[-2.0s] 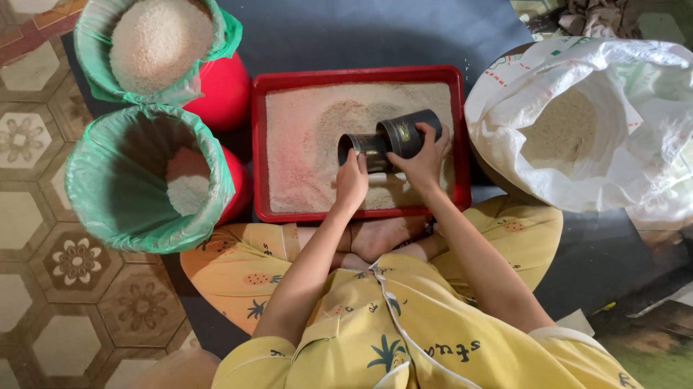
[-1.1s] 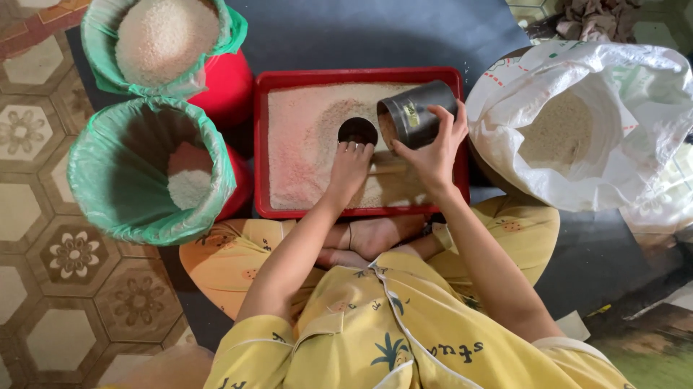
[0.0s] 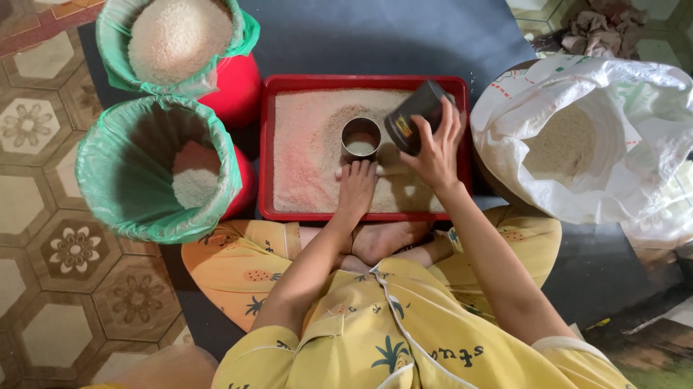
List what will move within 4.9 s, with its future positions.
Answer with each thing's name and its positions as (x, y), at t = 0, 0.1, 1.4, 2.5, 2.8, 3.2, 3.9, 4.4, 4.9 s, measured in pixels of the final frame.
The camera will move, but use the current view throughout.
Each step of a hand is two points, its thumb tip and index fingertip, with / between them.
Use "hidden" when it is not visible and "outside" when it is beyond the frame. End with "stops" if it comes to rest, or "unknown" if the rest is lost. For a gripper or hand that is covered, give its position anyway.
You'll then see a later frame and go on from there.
large dark can with yellow label: (417, 117) (425, 133) (431, 149) (432, 148) (433, 148) (433, 148) (434, 146) (427, 130) (410, 140)
small shiny metal cup: (361, 138) (361, 138) (362, 139) (121, 246) (145, 221) (121, 175) (274, 109) (343, 137) (360, 153)
left hand: (377, 178)/(374, 167) (375, 178)/(372, 167) (380, 158)/(358, 121) (162, 234)/(77, 210) (172, 230)/(134, 172) (143, 191)/(103, 138) (300, 127)/(257, 80) (351, 138)/(342, 141) (367, 151)/(362, 148)
right hand: (402, 151)/(413, 117) (409, 161)/(422, 129) (413, 175)/(433, 145) (411, 175)/(434, 148) (411, 175)/(434, 147) (411, 175)/(434, 147) (413, 174)/(434, 144) (404, 150)/(432, 124) (396, 150)/(428, 133)

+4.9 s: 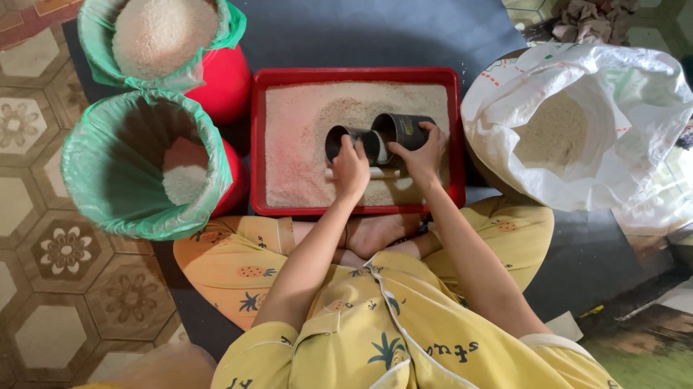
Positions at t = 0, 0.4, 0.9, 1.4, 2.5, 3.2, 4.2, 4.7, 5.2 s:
large dark can with yellow label: (403, 132) (411, 132) (409, 101) (391, 78) (419, 131) stops
small shiny metal cup: (353, 146) (336, 106) (356, 128) (355, 134) (355, 134) (355, 134) (353, 125) (165, 208) (130, 227)
short cream-colored rod: (370, 173) (370, 173) (370, 173) (365, 167) (359, 175) (360, 131) (351, 169) stops
left hand: (359, 144)/(354, 141) (355, 116)/(352, 115) (369, 146)/(370, 137) (346, 175)/(341, 166) (355, 181)/(354, 166) (353, 142)/(354, 127) (369, 146)/(342, 100) (203, 223)/(100, 199) (161, 229)/(99, 174)
right hand: (389, 142)/(420, 124) (407, 138)/(439, 125) (385, 136)/(421, 97) (379, 123)/(390, 86) (398, 156)/(420, 126) stops

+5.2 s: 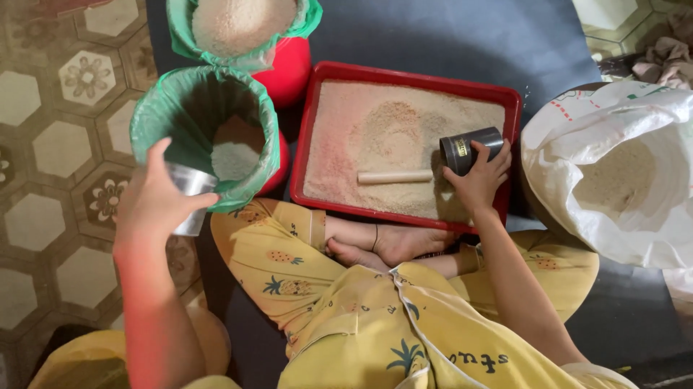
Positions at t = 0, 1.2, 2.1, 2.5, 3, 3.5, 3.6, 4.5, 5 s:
large dark can with yellow label: (471, 150) (469, 146) (461, 145) (469, 151) (474, 114) (469, 103) (467, 107) (471, 155) (470, 155)
small shiny metal cup: (186, 198) (377, 116) (405, 149) (405, 123) (416, 133) (416, 138) stops
short cream-colored rod: (395, 176) (395, 176) (395, 176) (395, 176) (395, 176) (401, 175) (401, 174) (425, 135) (402, 178)
left hand: (211, 204)/(165, 142) (395, 124)/(356, 89) (403, 145)/(390, 139) (414, 140)/(412, 137) (415, 160)/(423, 149) (394, 180)/(389, 168) (395, 183)/(391, 170) (417, 141)/(414, 133) (421, 164)/(400, 118)
right hand: (445, 171)/(474, 144) (443, 165)/(472, 138) (436, 156)/(471, 139) (453, 158)/(491, 146) (439, 148)/(480, 113) (440, 143)/(468, 107) (437, 146)/(466, 111) (442, 176)/(471, 152) (442, 176)/(471, 152)

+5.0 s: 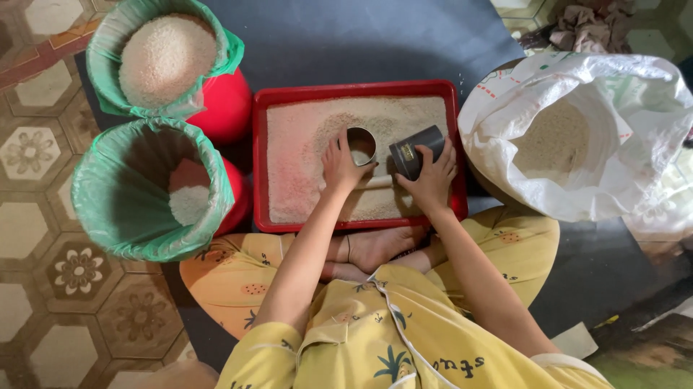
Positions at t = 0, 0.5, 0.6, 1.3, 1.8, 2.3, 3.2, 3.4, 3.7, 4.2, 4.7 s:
large dark can with yellow label: (418, 150) (419, 154) (422, 154) (419, 154) (420, 153) (416, 143) (406, 141) (415, 143) (418, 148) (406, 113) (394, 102)
small shiny metal cup: (358, 147) (269, 200) (215, 231) (143, 234) (139, 214) (273, 124) (356, 157) (355, 144) (349, 134) (360, 145) (360, 149)
left hand: (376, 166)/(346, 126) (303, 217)/(231, 179) (258, 246)/(170, 216) (174, 242)/(129, 192) (163, 221)/(129, 181) (301, 137)/(257, 101) (357, 150)/(343, 148) (354, 141)/(343, 136) (367, 146)/(363, 140) (373, 159)/(370, 162) (353, 181)/(347, 171)
right hand: (397, 175)/(418, 147) (398, 179)/(419, 150) (398, 178)/(421, 150) (400, 177)/(421, 149) (399, 176)/(421, 150) (396, 169)/(418, 140) (386, 158)/(416, 135) (390, 158)/(424, 136) (402, 156)/(436, 137) (382, 149)/(413, 111) (384, 143)/(396, 111)

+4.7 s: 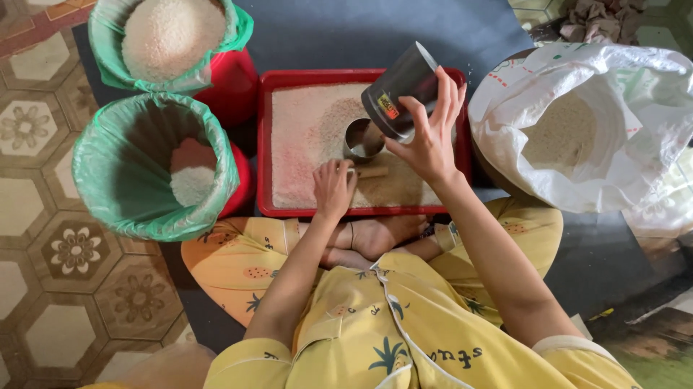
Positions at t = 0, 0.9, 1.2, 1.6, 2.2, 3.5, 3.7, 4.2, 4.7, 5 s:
large dark can with yellow label: (401, 92) (427, 133) (428, 132) (427, 133) (426, 136) (428, 136) (428, 137) (426, 134) (428, 116) (409, 130)
small shiny metal cup: (364, 140) (364, 140) (364, 140) (364, 140) (346, 138) (119, 175) (147, 185) (321, 111) (337, 132) (347, 150)
short cream-colored rod: (360, 173) (368, 120) (368, 118) (375, 165) (360, 172) stops
left hand: (356, 173)/(350, 163) (359, 130)/(359, 121) (358, 128)/(358, 119) (368, 168)/(367, 159) (365, 157)/(328, 116) (152, 196)/(105, 153) (173, 196)/(132, 142) (337, 121)/(299, 95) (349, 140)/(342, 137) (353, 146)/(341, 140)
right hand: (389, 134)/(403, 101) (405, 158)/(427, 129) (406, 157)/(429, 129) (405, 159)/(427, 130) (404, 162)/(426, 132) (408, 162)/(429, 132) (408, 161)/(429, 131) (406, 158)/(427, 129) (404, 139)/(428, 112) (387, 145)/(415, 122)

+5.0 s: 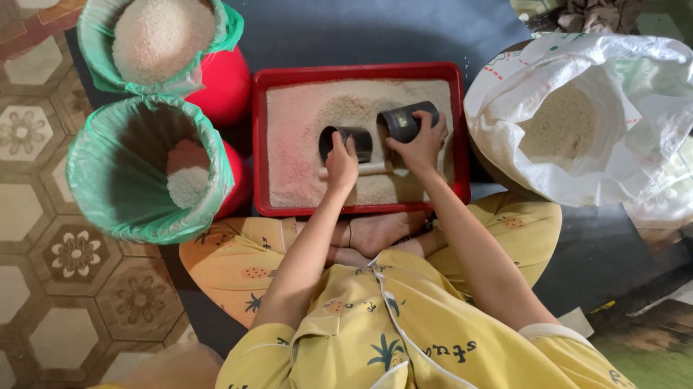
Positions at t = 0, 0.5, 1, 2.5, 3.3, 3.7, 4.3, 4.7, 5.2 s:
large dark can with yellow label: (407, 123) (411, 136) (410, 107) (424, 127) stops
small shiny metal cup: (345, 145) (338, 107) (354, 128) (363, 135) (361, 131) (313, 153) (114, 246) (166, 197) (141, 188)
short cream-colored rod: (357, 169) (357, 169) (357, 169) (371, 109) (367, 162) stops
left hand: (351, 140)/(339, 134) (350, 113)/(348, 109) (368, 147)/(368, 141) (369, 117)/(365, 105) (378, 154)/(352, 108) (338, 174)/(278, 128) (147, 230)/(68, 210) (189, 208)/(161, 161) (165, 194)/(125, 153)
right hand: (386, 139)/(413, 115) (407, 141)/(438, 127) (387, 134)/(425, 101) (407, 157)/(421, 127) (405, 157)/(418, 129) (404, 161)/(419, 129) (406, 154)/(423, 127) stops

